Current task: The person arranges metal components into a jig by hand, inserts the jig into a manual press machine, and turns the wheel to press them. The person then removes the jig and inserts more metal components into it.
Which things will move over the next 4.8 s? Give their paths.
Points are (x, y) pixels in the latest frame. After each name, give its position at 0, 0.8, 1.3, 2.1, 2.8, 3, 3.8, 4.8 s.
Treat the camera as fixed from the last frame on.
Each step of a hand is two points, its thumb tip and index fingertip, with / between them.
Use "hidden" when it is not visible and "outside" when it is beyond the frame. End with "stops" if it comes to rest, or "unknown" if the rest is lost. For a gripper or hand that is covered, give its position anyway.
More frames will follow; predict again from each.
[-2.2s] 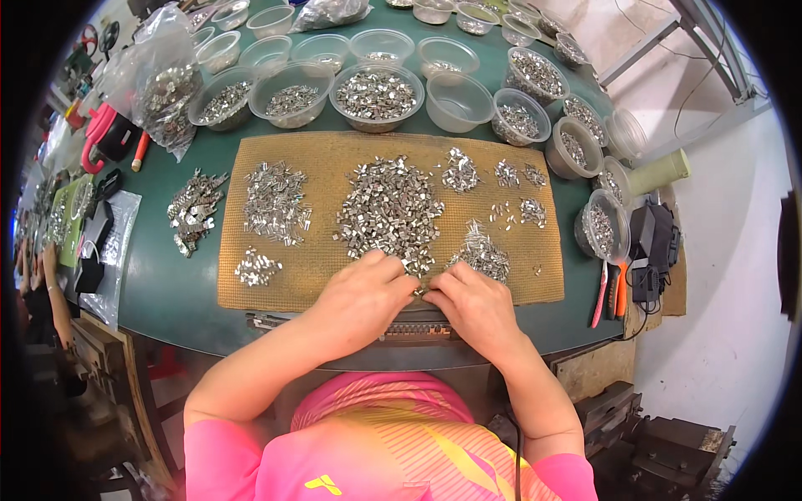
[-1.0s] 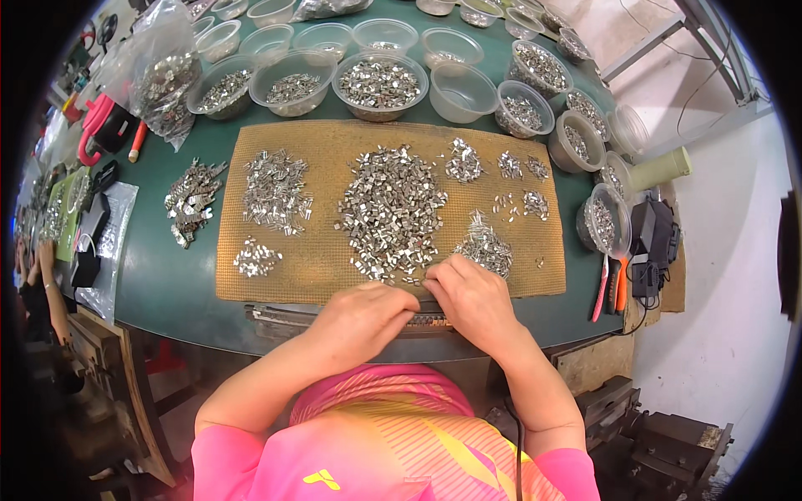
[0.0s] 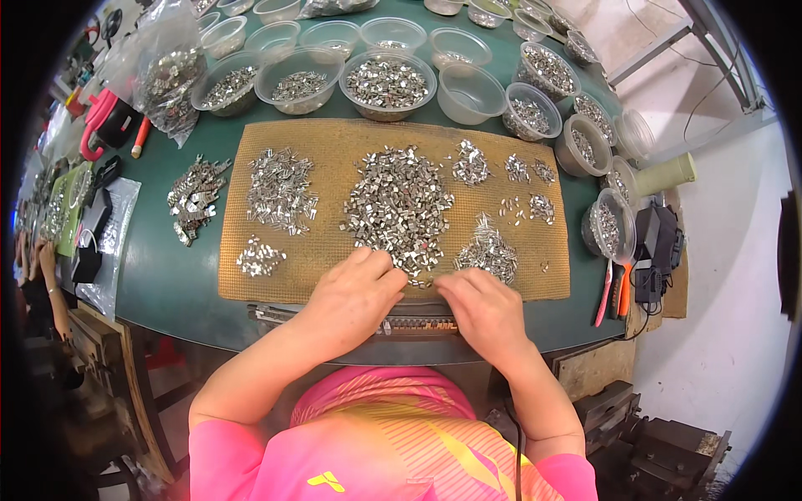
left hand: (393, 296)/(397, 286) (389, 299)/(394, 287) (381, 291)/(379, 283) (370, 301)/(369, 293) (389, 313)/(389, 304) (376, 294)/(375, 282) (368, 290)/(370, 283) (374, 315)/(376, 304)
right hand: (441, 296)/(439, 288) (430, 322)/(433, 314) (432, 291)/(435, 283) (429, 306)/(428, 297) (428, 295)/(433, 287) (428, 297)/(433, 289) (432, 301)/(432, 293) (405, 325)/(401, 314)

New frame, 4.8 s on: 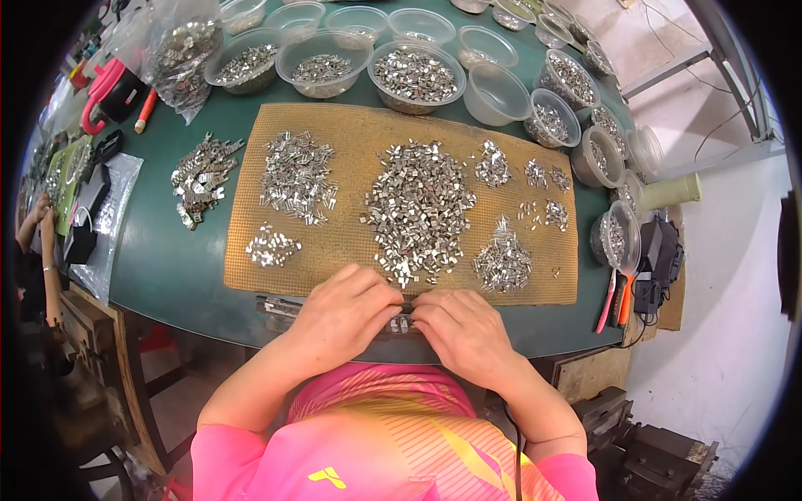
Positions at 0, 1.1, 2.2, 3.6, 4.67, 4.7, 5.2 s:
slotted metal jig: (401, 323) (430, 324) (428, 323) (437, 344) hidden hidden (428, 336)
long flat metal strip: (283, 306) (298, 309) (303, 323) (429, 333) hidden hidden (428, 332)
left hand: (391, 313)/(394, 302) (402, 319)/(405, 310) (276, 334)/(257, 319) (386, 351)/(388, 328) outside outside outside
right hand: (422, 324)/(420, 313) (475, 324)/(475, 315) (495, 324)/(495, 312) (472, 364)/(472, 321) (510, 192)/(517, 190) (510, 193)/(517, 191) (489, 327)/(490, 315)

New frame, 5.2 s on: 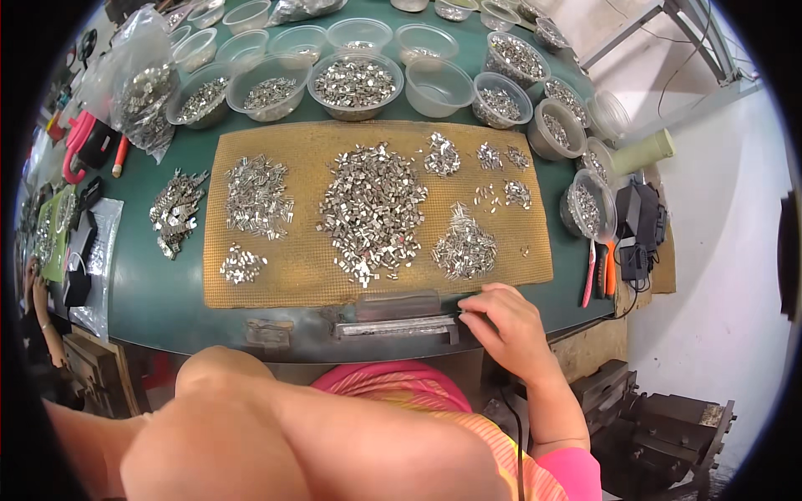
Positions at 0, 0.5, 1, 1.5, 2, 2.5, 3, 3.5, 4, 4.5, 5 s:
left hand: outside outside (135, 480)/outside (116, 428)/(159, 485) (122, 378)/outside (250, 233)/(256, 219) (282, 237)/(279, 232) (295, 266)/(293, 258) (324, 293)/(330, 275) (348, 299)/(349, 292) (378, 329)/(379, 322)
right hand: (464, 314)/(463, 303) (457, 326)/(456, 318) (454, 333)/(448, 325) (457, 329)/(456, 319) (499, 274)/(507, 271) (511, 285)/(509, 280) (458, 315)/(458, 306) (445, 328)/(443, 320) (479, 302)/(477, 277) (515, 277)/(517, 268) (505, 272)/(510, 268)

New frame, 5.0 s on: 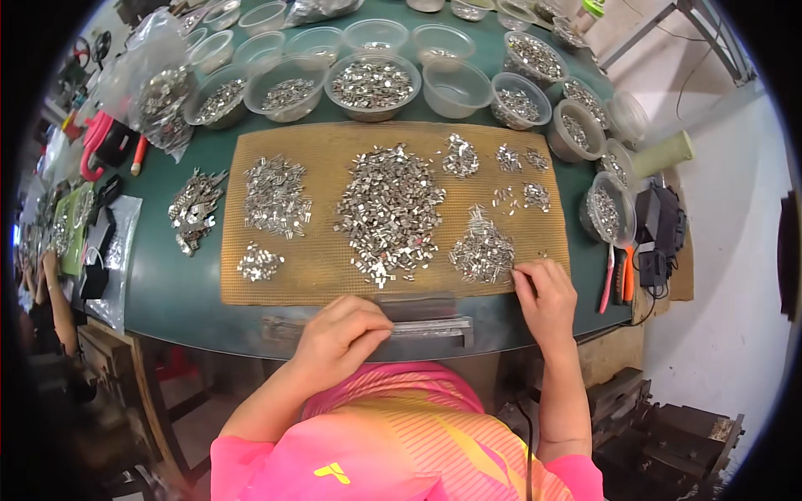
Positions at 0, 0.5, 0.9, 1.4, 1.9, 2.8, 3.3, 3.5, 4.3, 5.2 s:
left hand: (384, 333)/(385, 326) (390, 340)/(394, 332) (385, 343)/(388, 330) (307, 229)/(307, 221) (307, 222)/(305, 217) (302, 221)/(301, 214) (325, 259)/(326, 236) (344, 288)/(345, 279) (399, 338)/(400, 330) (340, 289)/(339, 275)
right hand: (516, 273)/(521, 269) (524, 282)/(525, 274) (506, 288)/(513, 283) (509, 291)/(513, 289) (454, 334)/(456, 325) (445, 337)/(444, 329) (452, 336)/(448, 327) (453, 338)/(447, 328) (451, 338)/(450, 326) (517, 281)/(523, 275)

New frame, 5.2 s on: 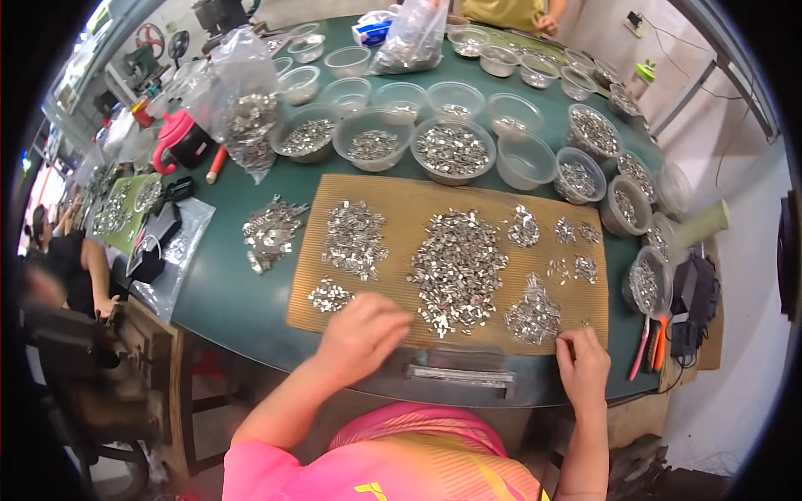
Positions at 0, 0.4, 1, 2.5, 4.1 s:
left hand: (403, 329)/(406, 317) (368, 281)/(365, 276) (375, 275)/(372, 270) (426, 355)/(430, 347) (448, 389)/(458, 370)
right hand: (559, 343)/(565, 338) (553, 337)/(558, 335) (553, 350)/(555, 342) (485, 383)/(486, 376) (398, 269)/(375, 243)

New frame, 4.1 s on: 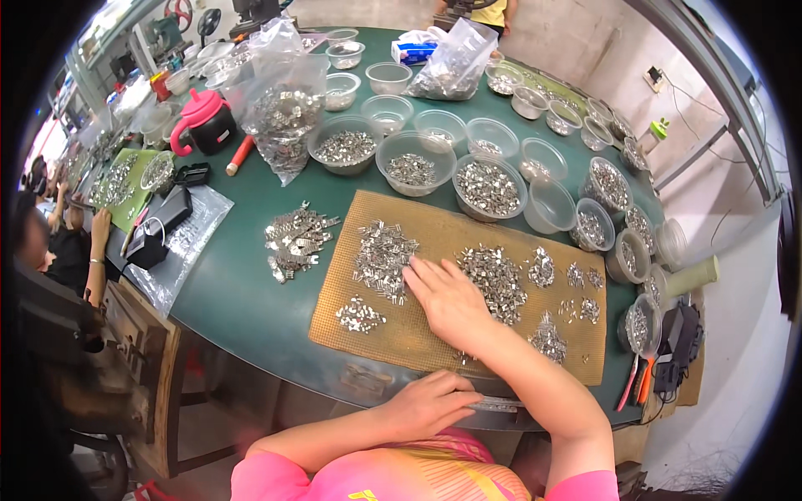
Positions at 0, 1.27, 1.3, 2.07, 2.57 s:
slotted metal jig: (491, 407) (476, 402) (476, 402) (476, 402) (468, 401)
long flat metal strip: (491, 403) (476, 398) (476, 398) (476, 398) (468, 398)
left hand: (468, 413)/(480, 396) (398, 280)/(404, 267) (400, 277)/(405, 264) (412, 276)/(408, 270) (409, 340)/(408, 330)
right hand: (428, 297)/(408, 269) (423, 273)/(425, 267) (424, 273)/(426, 268) (507, 370)/(508, 361) (499, 405)/(499, 400)

